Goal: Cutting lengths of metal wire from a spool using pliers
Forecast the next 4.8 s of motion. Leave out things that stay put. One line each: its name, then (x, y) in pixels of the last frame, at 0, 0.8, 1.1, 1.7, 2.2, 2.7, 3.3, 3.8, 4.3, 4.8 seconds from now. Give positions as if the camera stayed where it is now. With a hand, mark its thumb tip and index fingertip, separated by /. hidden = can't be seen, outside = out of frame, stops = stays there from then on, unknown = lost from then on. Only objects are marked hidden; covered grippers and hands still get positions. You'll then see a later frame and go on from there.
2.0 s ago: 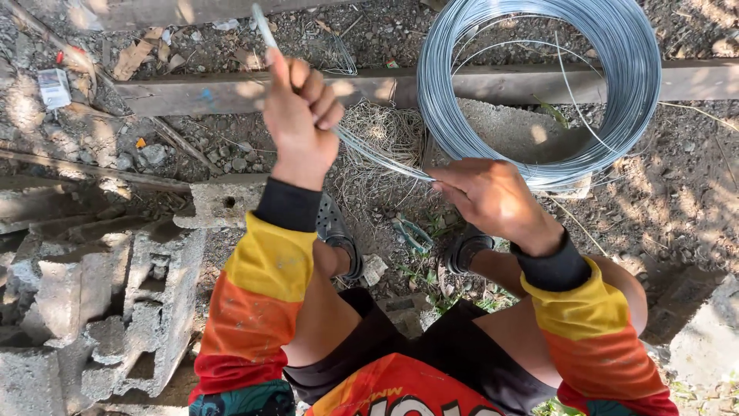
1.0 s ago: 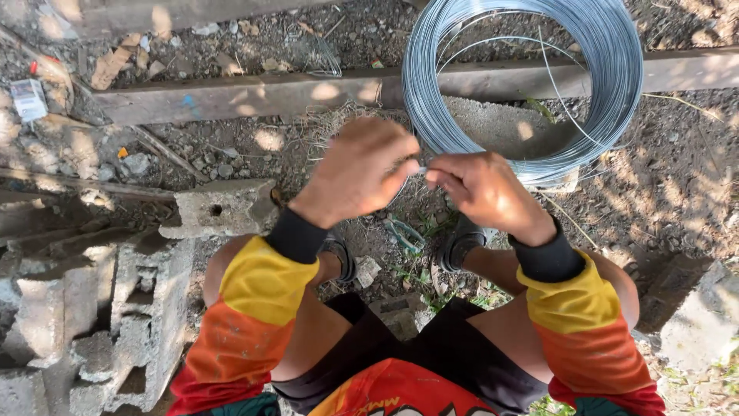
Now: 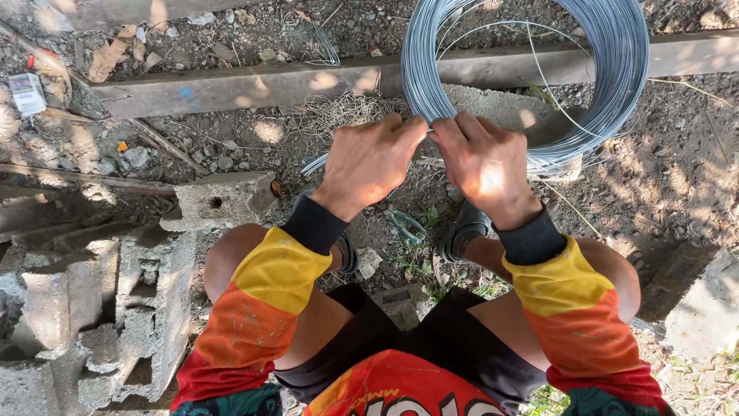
bundle of cut wire lengths: (428, 132) (418, 114) (405, 82) (409, 68) (412, 94) (411, 110) (433, 184) (431, 178) (420, 148) (428, 160)
short bent tie wire: (328, 50) (328, 50) (328, 50) (328, 50) (328, 50) (328, 50) (328, 50) (328, 50) (328, 50) (320, 64)
left hand: (413, 134)/(420, 131) (410, 117)/(416, 128) (400, 97)/(413, 96) (408, 78)/(419, 55) (396, 58)/(420, 85) (390, 56)/(405, 98) (426, 140)/(464, 123) (312, 97)/(308, 101) (314, 60)/(309, 61) (290, 21)/(284, 28)
right hand: (435, 130)/(436, 132) (435, 110)/(429, 118) (429, 89)/(429, 92) (445, 93)/(440, 105) (427, 106)/(415, 107) (409, 110)/(400, 138) (438, 152)/(431, 180) (440, 182)/(438, 217) (432, 150)/(419, 166) (444, 169)/(431, 197)

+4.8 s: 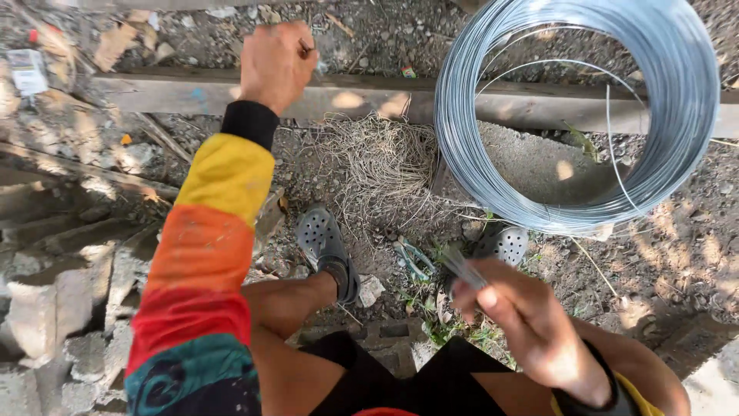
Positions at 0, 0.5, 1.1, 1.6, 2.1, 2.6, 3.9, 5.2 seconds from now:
bundle of cut wire lengths: (464, 270) (471, 345) (473, 356) (440, 405) (470, 349) (431, 305) (460, 237) (431, 274)
short bent tie wire: (339, 99) (326, 177) (382, 181) (408, 201) (386, 154) (386, 185) hidden hidden
left hand: (314, 52)/(307, 60) (330, 224)/(323, 231) (390, 247)/(380, 240) (412, 262)/(406, 251) (381, 192)/(394, 218) (416, 224)/(412, 246) (464, 232)/(468, 256) (400, 228)/(415, 234)
right hand: (487, 296)/(462, 311) outside/(499, 336) outside/(506, 389) outside outside/(482, 399) (427, 399)/(441, 359) (453, 272)/(461, 276) (439, 288)/(454, 313)

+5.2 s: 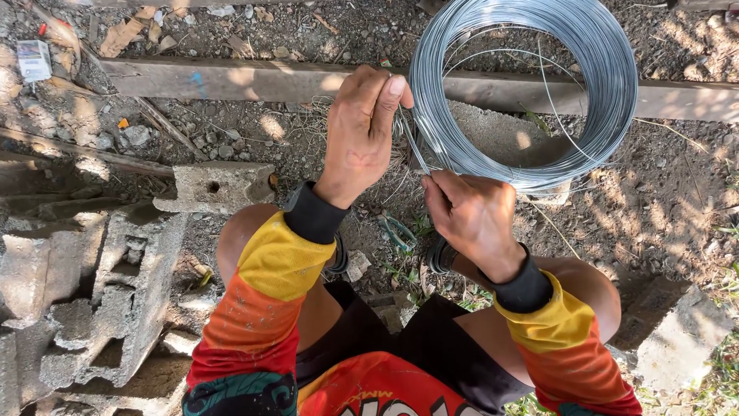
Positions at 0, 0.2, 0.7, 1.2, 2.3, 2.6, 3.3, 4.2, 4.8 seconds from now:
bundle of cut wire lengths: (420, 148) (422, 149) (454, 154) (457, 160) (450, 149) (449, 151) (472, 171) (469, 175) (469, 169)
short bent tie wire: hidden hidden hidden hidden hidden hidden (528, 134) (537, 121) (547, 140)
left hand: (394, 81)/(407, 106) (401, 86)/(411, 110) (452, 133)/(452, 153) (444, 141)/(450, 159) (442, 129)/(447, 147) (443, 127)/(449, 144) (482, 187)/(493, 143) (482, 197)/(481, 205) (460, 178)/(468, 157)
right hand: (427, 175)/(441, 198) (429, 177)/(441, 200) (451, 166)/(465, 172) (456, 181)/(464, 161) (453, 158)/(459, 141) (451, 161)/(460, 142) (488, 143)/(486, 153) (507, 133)/(498, 148) (496, 148)/(499, 150)

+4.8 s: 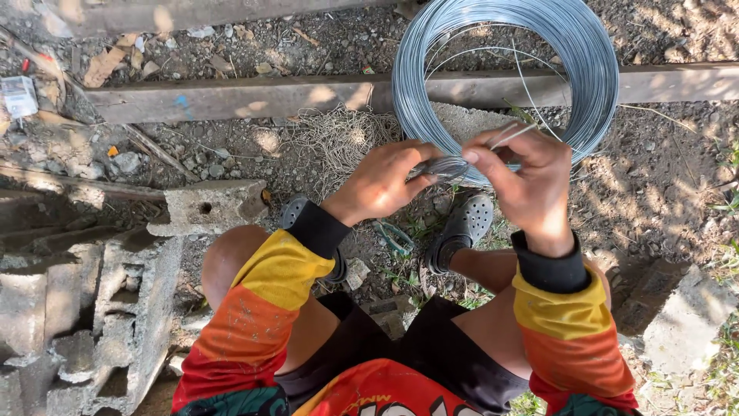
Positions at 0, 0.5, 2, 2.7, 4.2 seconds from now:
bundle of cut wire lengths: (442, 169) (449, 171) (407, 198) (409, 195) (440, 177)
short bent tie wire: (510, 135) (499, 129) (415, 117) (424, 89) (498, 159)
left hand: (437, 179)/(443, 157) (452, 185)/(448, 171) (414, 121)/(422, 149) (415, 127)/(419, 147) (465, 193)/(457, 188)
right hand: (463, 147)/(467, 148) (463, 145)/(464, 148) (412, 170)/(410, 188) (420, 163)/(429, 203) (478, 151)/(453, 181)

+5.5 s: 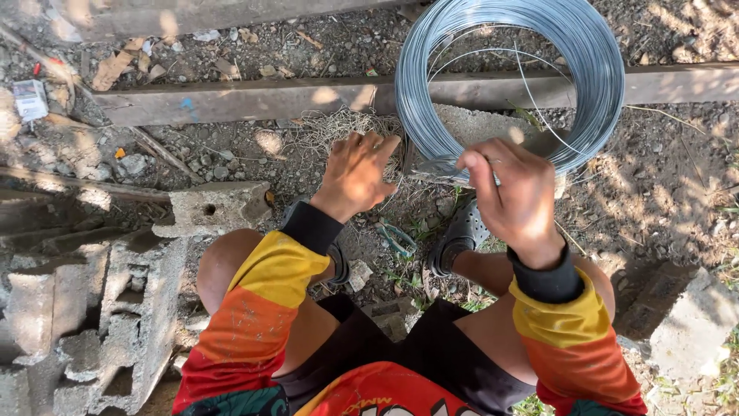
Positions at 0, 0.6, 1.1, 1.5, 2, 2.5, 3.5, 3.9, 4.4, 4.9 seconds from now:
bundle of cut wire lengths: (439, 173) (464, 167) (487, 145) (503, 154) (483, 149) (488, 165) (450, 163) (432, 183) (434, 190) (421, 193)
short bent tie wire: (494, 173) (542, 153) (561, 140) (574, 134) (552, 137) (557, 137) (506, 152) (493, 162) (487, 166) (454, 180)
left hand: (394, 185)/(394, 143) (426, 202)/(433, 161) (449, 180)/(446, 167) (442, 213)/(446, 213) (450, 189)/(449, 173) (459, 217)/(468, 219) (441, 191)/(433, 138) (454, 206)/(452, 190) (454, 203)/(449, 196) (443, 188)/(438, 203)
right hand: (473, 152)/(465, 170) (602, 136)/(549, 154) (631, 128)/(576, 138) (653, 125)/(596, 134) (624, 123)/(570, 136) (637, 118)/(581, 135) (492, 137)/(473, 162) (495, 147)/(467, 175) (476, 156)/(455, 190) (435, 170)/(431, 199)

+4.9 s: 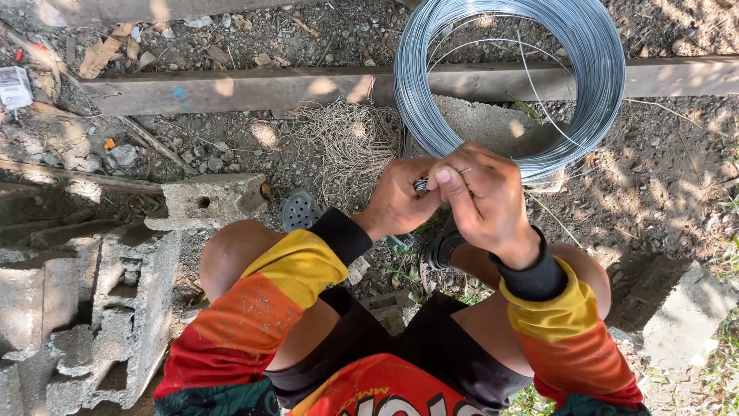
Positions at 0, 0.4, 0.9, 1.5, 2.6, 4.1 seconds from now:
bundle of cut wire lengths: (421, 185) (427, 197) (432, 182) (385, 169) (342, 44) (342, 44)
short bent tie wire: (460, 172) (460, 177) (456, 171) (419, 186) hidden (348, 90)
left hand: (446, 180)/(441, 196) (446, 192)/(425, 209) (443, 184)/(423, 195) (406, 174)/(402, 167) (391, 220)/(389, 204) (372, 187)/(361, 177)
right hand: (440, 163)/(434, 192) (442, 168)/(433, 197) (439, 163)/(425, 184) (440, 193)/(439, 215) (325, 57)/(317, 70) (470, 229)/(470, 228)

